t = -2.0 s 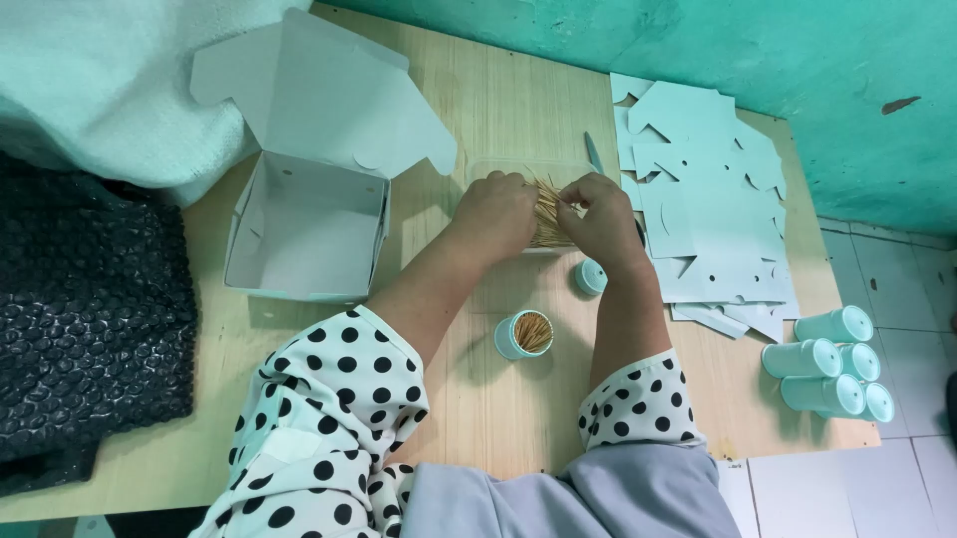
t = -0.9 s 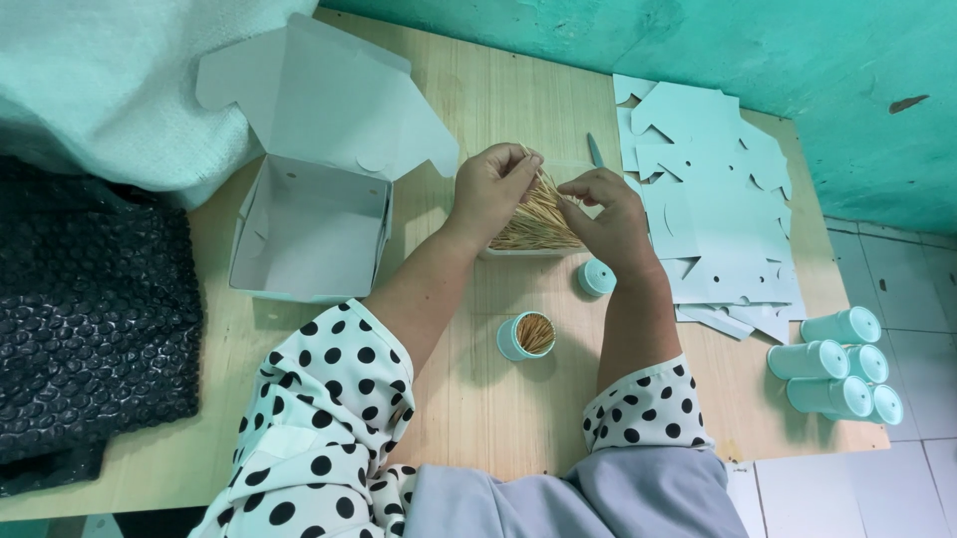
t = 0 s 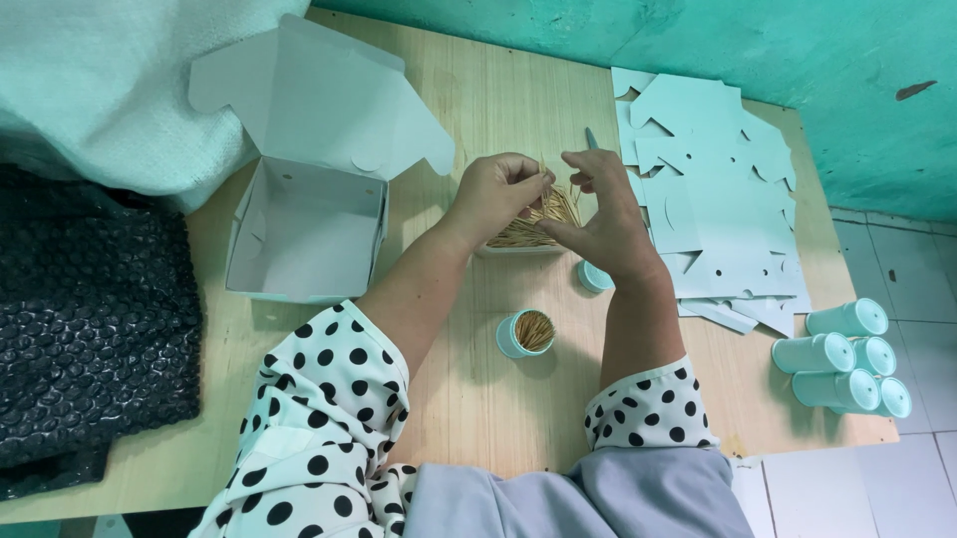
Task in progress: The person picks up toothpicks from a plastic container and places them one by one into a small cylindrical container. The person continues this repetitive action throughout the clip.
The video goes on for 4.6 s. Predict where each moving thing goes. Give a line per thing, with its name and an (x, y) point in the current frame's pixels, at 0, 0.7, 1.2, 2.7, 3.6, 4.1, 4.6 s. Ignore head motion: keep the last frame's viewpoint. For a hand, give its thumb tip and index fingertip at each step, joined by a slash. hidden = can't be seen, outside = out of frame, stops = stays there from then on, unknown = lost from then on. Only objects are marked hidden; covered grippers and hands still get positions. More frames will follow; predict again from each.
small bunch of wooden toothpicks: (544, 182) (544, 182) (548, 181) (544, 165) (532, 160) (549, 175) (555, 181)
left hand: (546, 177)/(552, 184) (543, 182)/(547, 190) (544, 186)/(550, 190) (543, 165)/(551, 172) (534, 155)/(536, 164) (551, 172)/(553, 178) (559, 177)/(561, 183)
right hand: (539, 223)/(564, 157) (552, 196)/(558, 169) (533, 226)/(538, 219) (585, 180)/(581, 181) (573, 189)/(570, 176) (566, 186)/(563, 186) (562, 196)/(559, 201)

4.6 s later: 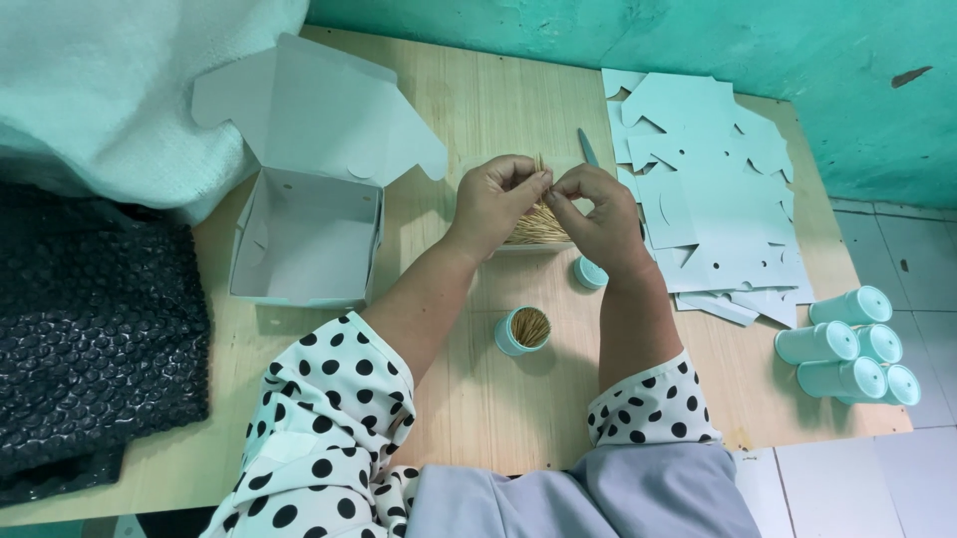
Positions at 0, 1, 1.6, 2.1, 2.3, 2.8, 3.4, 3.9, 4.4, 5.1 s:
small bunch of wooden toothpicks: (543, 179) (553, 313) (552, 325) (536, 335) (529, 335) hidden hidden hidden hidden hidden
left hand: (546, 175)/(549, 181) (555, 322)/(552, 328) (568, 327)/(556, 329) (524, 323)/(527, 324) (520, 313)/(529, 311) (529, 308)/(530, 295) (534, 319)/(533, 297) (521, 207)/(527, 202) (500, 205)/(494, 222) (503, 194)/(499, 204)
right hand: (551, 194)/(548, 199) (572, 320)/(572, 284) (557, 318)/(565, 321) (537, 321)/(542, 323) (527, 328)/(533, 330) (544, 312)/(538, 310) (533, 313)/(540, 306) (543, 222)/(539, 213) (535, 215)/(535, 207) (545, 195)/(543, 191)

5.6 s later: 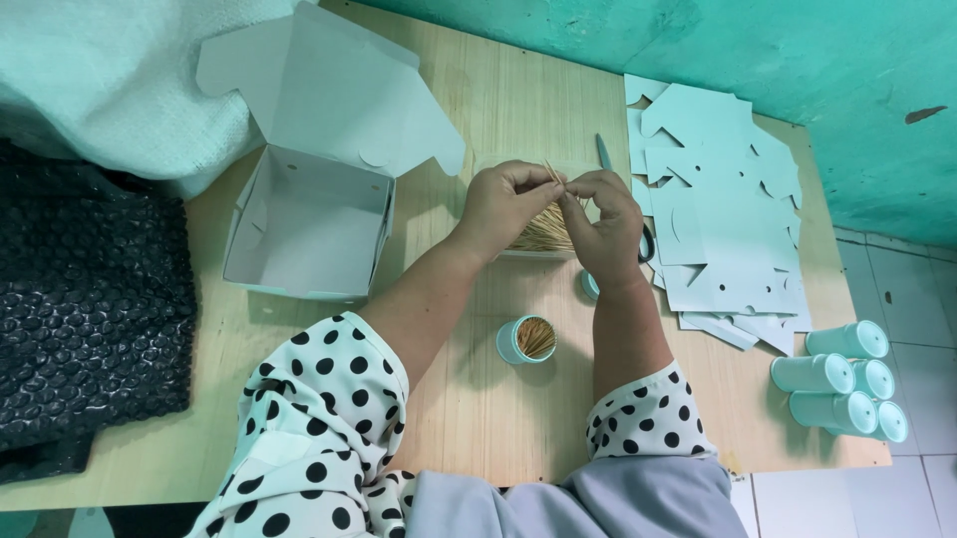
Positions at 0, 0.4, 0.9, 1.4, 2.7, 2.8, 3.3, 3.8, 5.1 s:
small bunch of wooden toothpicks: (558, 181) (545, 170) (549, 294) (522, 354) (523, 351) (528, 353) (550, 345) (537, 341) hidden
left hand: (559, 184)/(568, 185) (547, 168)/(553, 175) (558, 281)/(555, 285) (524, 356)/(528, 355) (521, 358)/(531, 357) (527, 359)/(534, 359) (523, 346)/(546, 345) (504, 336)/(535, 332) (534, 294)/(535, 285)
right hand: (561, 189)/(558, 190) (561, 210)/(583, 157) (519, 348)/(564, 266) (493, 397)/(528, 344) (524, 357)/(523, 353) (528, 356)/(531, 352) (559, 336)/(562, 335) (544, 335)/(548, 335) (586, 278)/(575, 273)

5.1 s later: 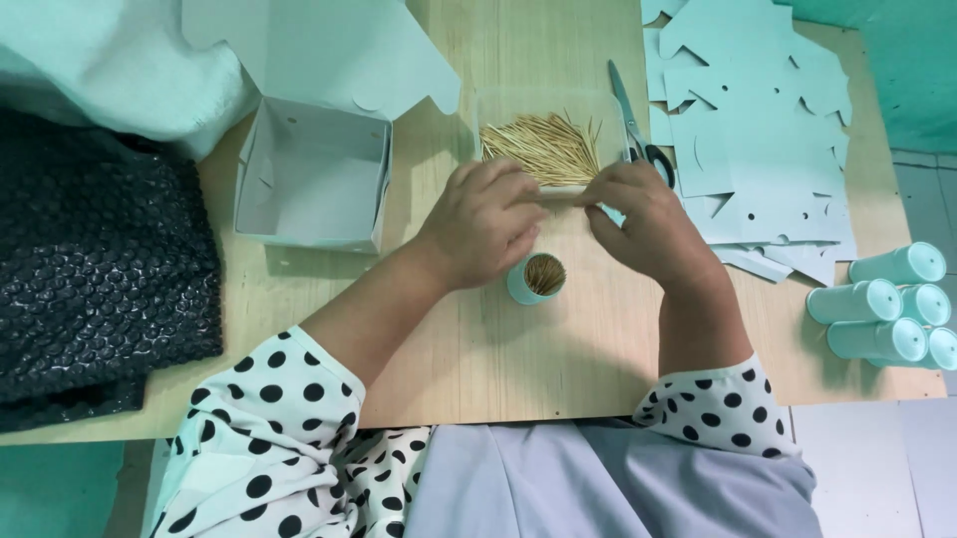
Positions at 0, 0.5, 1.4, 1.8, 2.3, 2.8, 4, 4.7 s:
small bunch of wooden toothpicks: hidden hidden (560, 129) (547, 119) (546, 115) (562, 146) (549, 146) (572, 216)
left hand: (535, 226)/(537, 218) (537, 164)/(520, 176) (535, 146)/(541, 148) (545, 119)/(555, 120) (546, 112)/(554, 132) (561, 151)/(563, 167) (557, 145)/(561, 147) (578, 225)/(576, 224)
right hand: (591, 208)/(578, 203) (551, 155)/(561, 151) (564, 133)/(560, 126) (554, 125)/(549, 125) (570, 131)/(557, 113) (570, 135)/(549, 128) (526, 215)/(542, 85) (554, 257)/(578, 168)

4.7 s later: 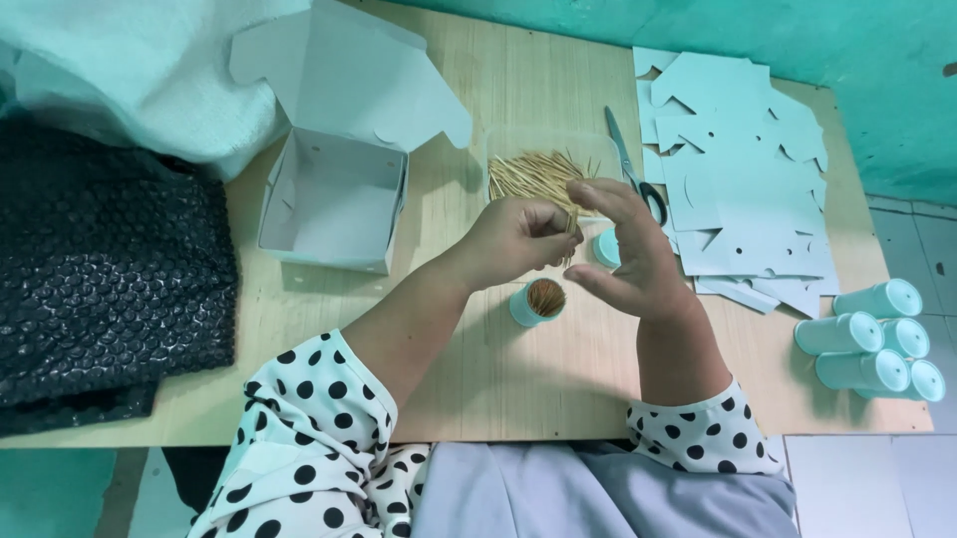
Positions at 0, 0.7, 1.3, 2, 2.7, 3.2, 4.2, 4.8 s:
small bunch of wooden toothpicks: (571, 236) (556, 291) (539, 295) hidden hidden hidden hidden hidden
left hand: (577, 244)/(576, 243) (560, 294)/(561, 292) (532, 282)/(541, 283) (518, 279)/(536, 283) (519, 279)/(534, 286) (520, 281)/(540, 291) stops
right hand: (555, 271)/(578, 190) (560, 284)/(564, 283) (543, 292)/(546, 291) (570, 278)/(549, 284) (568, 277)/(546, 284) (578, 272)/(558, 283) (592, 278)/(557, 287) (588, 278)/(552, 290)

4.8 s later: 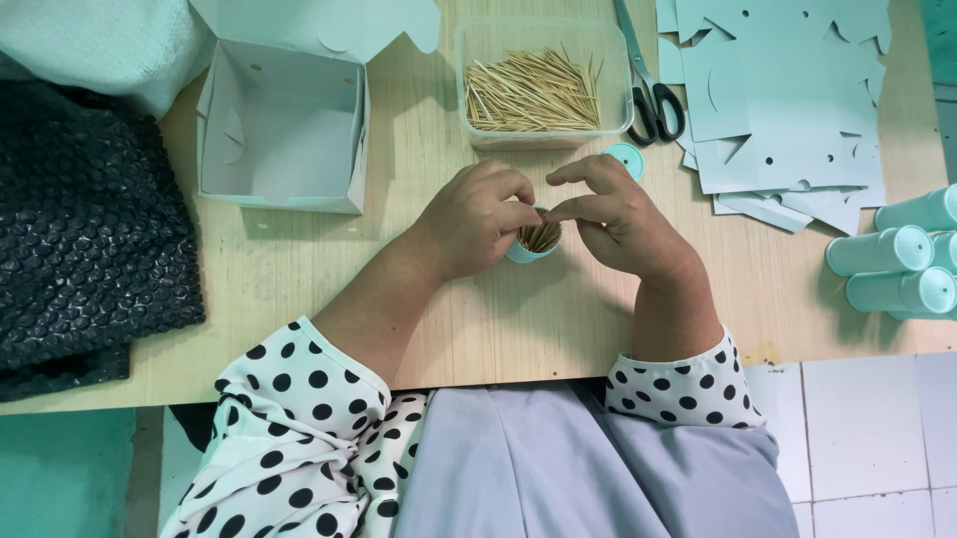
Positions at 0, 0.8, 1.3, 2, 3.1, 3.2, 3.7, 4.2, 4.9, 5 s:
left hand: (513, 209)/(539, 223) (503, 189)/(524, 200) (504, 184)/(518, 191) (510, 199)/(515, 198) (507, 195)/(515, 194) (507, 197)/(515, 195) (510, 199)/(516, 198) (511, 195)/(518, 193) (579, 85)/(588, 69) (569, 81)/(578, 71)
right hand: (593, 204)/(550, 220) (593, 173)/(561, 183) (570, 184)/(551, 186) (554, 192)/(546, 188) (558, 86)/(552, 82) (556, 85)/(553, 82) (563, 88)/(558, 82) (564, 69)/(559, 69) (603, 80)/(588, 79) (587, 85)/(578, 83)

